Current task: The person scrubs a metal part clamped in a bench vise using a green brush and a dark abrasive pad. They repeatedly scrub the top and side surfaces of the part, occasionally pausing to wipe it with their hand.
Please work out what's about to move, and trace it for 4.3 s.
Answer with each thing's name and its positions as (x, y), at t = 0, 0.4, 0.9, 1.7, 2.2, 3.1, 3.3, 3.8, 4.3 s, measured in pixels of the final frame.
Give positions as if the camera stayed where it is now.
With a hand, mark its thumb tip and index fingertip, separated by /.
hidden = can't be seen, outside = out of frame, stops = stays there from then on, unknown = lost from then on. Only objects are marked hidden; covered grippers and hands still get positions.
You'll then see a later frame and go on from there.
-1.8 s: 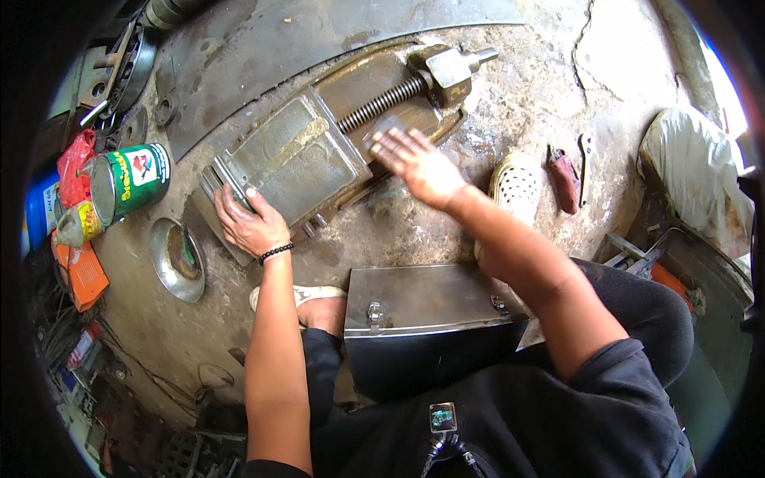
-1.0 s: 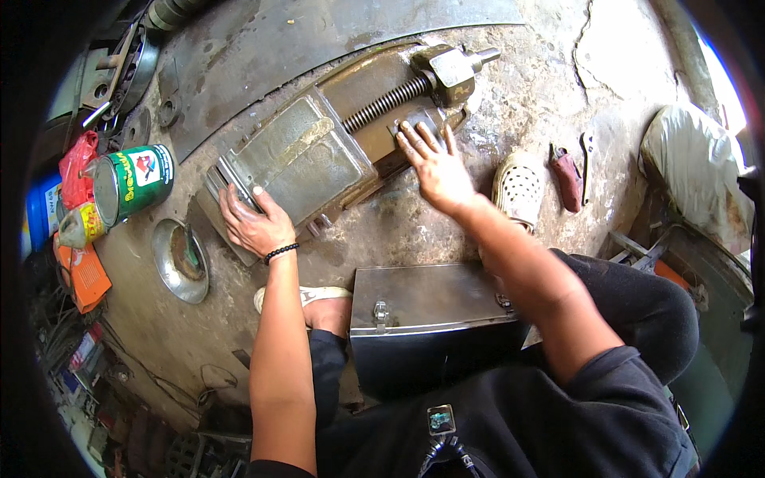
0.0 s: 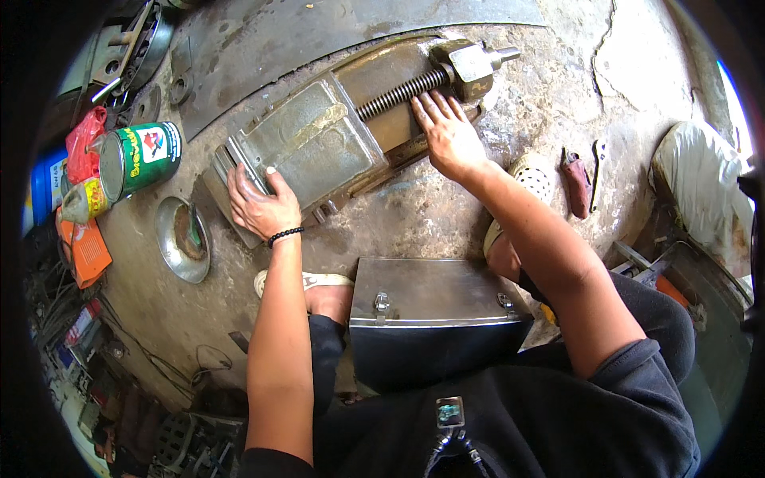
dark grey abrasive pad: (435, 106) (423, 125) (428, 112) (402, 132) (401, 133) (397, 126) (392, 122) (434, 104) (401, 131)
right hand: (444, 147)/(422, 109) (431, 160)/(408, 121) (423, 153)/(398, 123) (424, 156)/(394, 133) (424, 164)/(393, 135) (405, 174)/(379, 129) (406, 172)/(378, 128) (433, 158)/(414, 110) (410, 179)/(388, 134)

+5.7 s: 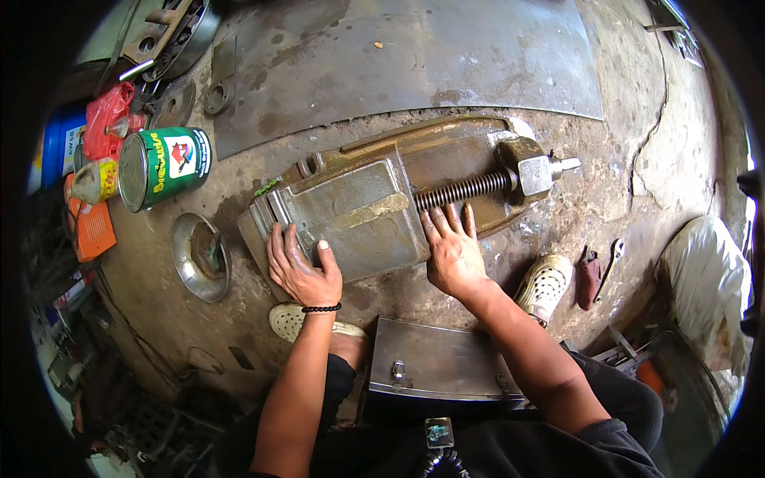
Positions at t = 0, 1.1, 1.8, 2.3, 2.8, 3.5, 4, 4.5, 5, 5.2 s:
dark grey abrasive pad: (443, 215) (478, 198) (488, 193) (483, 207) (454, 216) (487, 198) (481, 219) (468, 197) (464, 231) (512, 207)
left hand: (323, 240)/(292, 225) (316, 229)/(284, 216) (317, 228)/(286, 215) (316, 229)/(284, 216) (314, 229)/(283, 218) (316, 230)/(284, 216) (326, 227)/(295, 213) (311, 230)/(283, 212) (222, 255)/(205, 244) (246, 257)/(230, 238)
right hand: (439, 259)/(428, 215) (462, 241)/(465, 196) (480, 235)/(474, 197) (470, 245)/(461, 207) (466, 248)/(447, 217) (476, 235)/(456, 203) (513, 254)/(475, 228) (507, 228)/(474, 207) (508, 252)/(478, 235) (549, 226)/(521, 194)

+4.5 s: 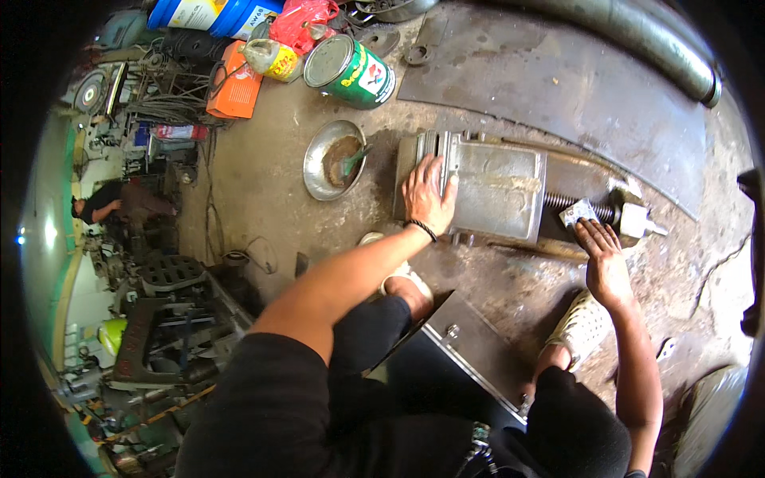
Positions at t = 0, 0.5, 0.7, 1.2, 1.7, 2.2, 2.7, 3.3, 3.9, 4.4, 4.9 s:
dark grey abrasive pad: (578, 216) (565, 242) (607, 238) (609, 169) (558, 188) (564, 175) (560, 178) (577, 176) (583, 180) (578, 173) (572, 163)
left hand: (454, 178)/(440, 154) (369, 158)/(360, 142) (388, 170)/(386, 149) (429, 170)/(420, 140) (430, 175)/(418, 146) (430, 173)/(418, 146) stops
right hand: (597, 256)/(580, 226) (589, 277)/(574, 250) (628, 267)/(617, 229) (620, 164)/(612, 144) (571, 194)/(568, 192) (569, 163)/(572, 162) (565, 179)/(565, 173) (603, 199)/(588, 199) (589, 192)/(588, 157) (589, 181)/(571, 145) (574, 172)/(565, 134)

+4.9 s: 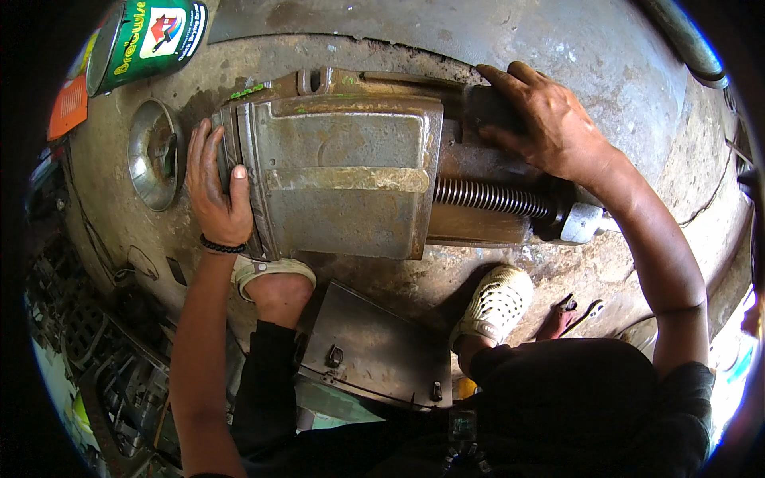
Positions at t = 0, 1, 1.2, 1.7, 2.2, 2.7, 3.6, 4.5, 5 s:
dark grey abrasive pad: (491, 114) (468, 146) (468, 138) (462, 125) (454, 147) (481, 128) (506, 147) (519, 155) (532, 128)
right hand: (494, 129)/(484, 65) (464, 165)/(469, 104) (461, 163)/(470, 100) (449, 154)/(465, 94) (450, 165)/(467, 90) (476, 152)/(486, 74) (513, 168)/(483, 60) (534, 165)/(488, 65) (545, 160)/(497, 61)

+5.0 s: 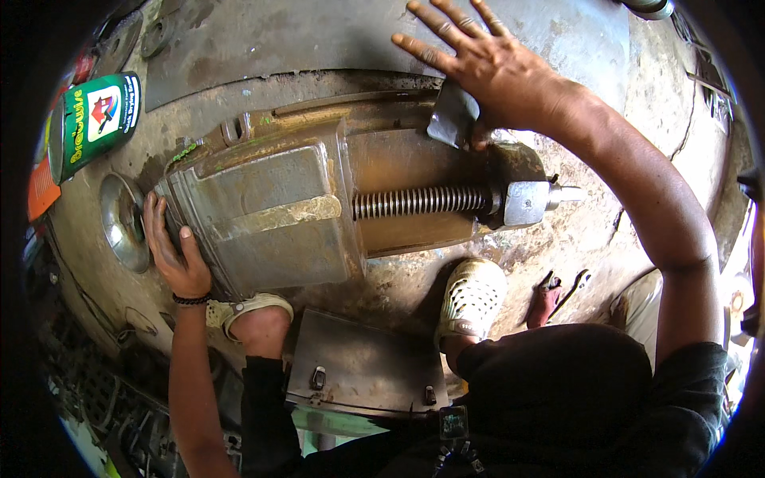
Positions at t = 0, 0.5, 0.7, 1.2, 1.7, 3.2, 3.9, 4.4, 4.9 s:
dark grey abrasive pad: (455, 115) (443, 104) (443, 121) (443, 108) (444, 103) (402, 140) (401, 123) (421, 140) (396, 155)
right hand: (481, 143)/(399, 58) (467, 136)/(389, 51) (463, 139)/(396, 65) (466, 154)/(394, 59) (471, 149)/(397, 54) (440, 150)/(362, 70) (435, 162)/(361, 71) (456, 159)/(382, 63) (429, 149)/(348, 65)

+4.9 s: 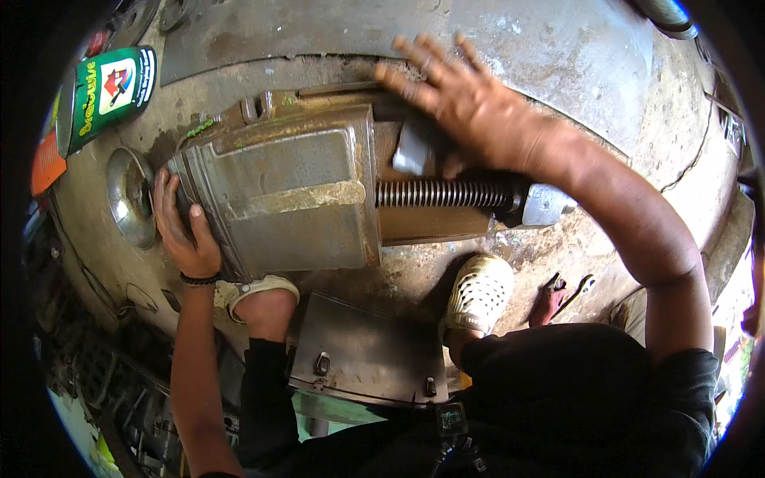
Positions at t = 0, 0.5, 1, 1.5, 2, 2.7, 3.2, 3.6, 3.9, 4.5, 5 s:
dark grey abrasive pad: (420, 146) (411, 154) (448, 148) (473, 114) (418, 106) (411, 141) (465, 118) (458, 126) (427, 138) (444, 142) (428, 145)
right hand: (451, 143)/(380, 51) (439, 149)/(364, 66) (470, 149)/(409, 51) (495, 145)/(437, 49) (446, 145)/(383, 50) (447, 157)/(374, 76) (469, 116)/(502, 88) (456, 138)/(426, 77) (443, 154)/(415, 90) (436, 167)/(421, 103) (433, 171)/(413, 108)

